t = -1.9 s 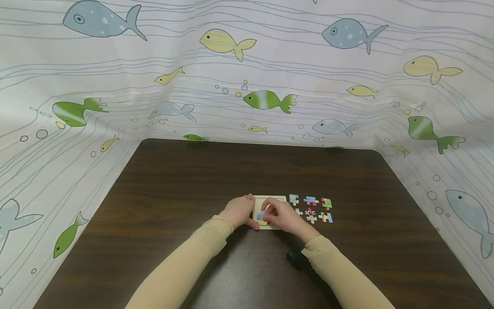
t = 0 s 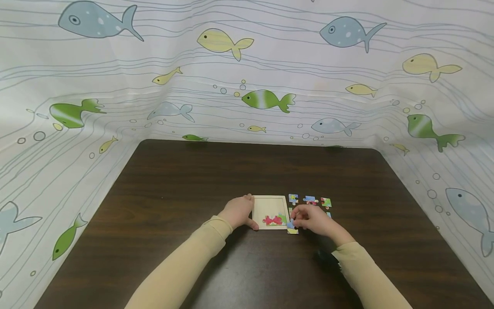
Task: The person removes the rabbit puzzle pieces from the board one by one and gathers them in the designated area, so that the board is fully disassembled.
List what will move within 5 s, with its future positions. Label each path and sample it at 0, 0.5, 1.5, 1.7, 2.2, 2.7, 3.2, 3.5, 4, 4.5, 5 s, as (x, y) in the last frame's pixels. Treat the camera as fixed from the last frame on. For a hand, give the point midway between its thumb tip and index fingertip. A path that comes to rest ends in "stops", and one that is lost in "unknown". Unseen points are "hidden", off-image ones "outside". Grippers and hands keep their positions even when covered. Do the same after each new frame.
right hand: (290, 224) (295, 226) (294, 225) (294, 225) (294, 225) (286, 219) (273, 219) (269, 220) (265, 221) stops

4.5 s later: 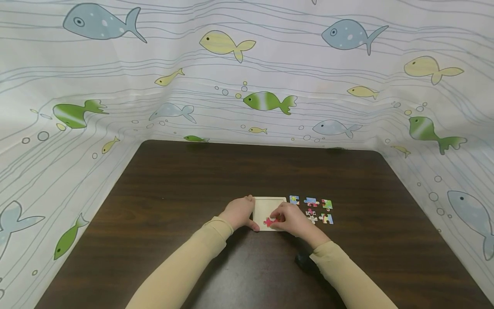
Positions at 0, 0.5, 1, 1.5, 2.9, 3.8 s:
red puzzle piece: (270, 222) (270, 222) (270, 222) (270, 222) (272, 221) (290, 221)
right hand: (266, 225) (267, 225) (268, 224) (268, 223) (272, 218) (290, 218)

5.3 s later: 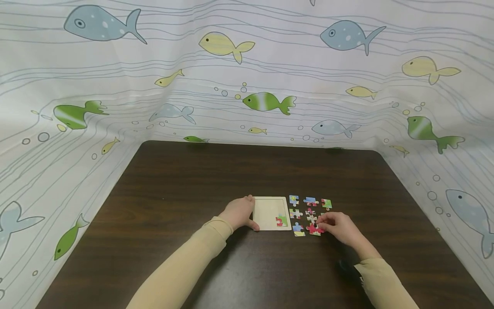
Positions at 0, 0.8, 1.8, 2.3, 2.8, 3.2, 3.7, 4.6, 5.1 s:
right hand: (315, 227) (313, 229) (292, 219) (281, 222) (276, 224) (276, 224) (276, 222) (278, 221) (279, 217)

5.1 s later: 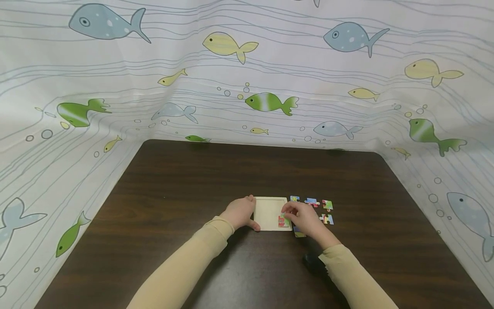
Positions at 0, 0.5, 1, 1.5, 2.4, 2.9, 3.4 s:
green and red corner puzzle piece: (284, 221) (292, 222) (304, 225) (316, 227) (333, 235) stops
right hand: (280, 217) (288, 218) (301, 220) (313, 222) (330, 229) stops

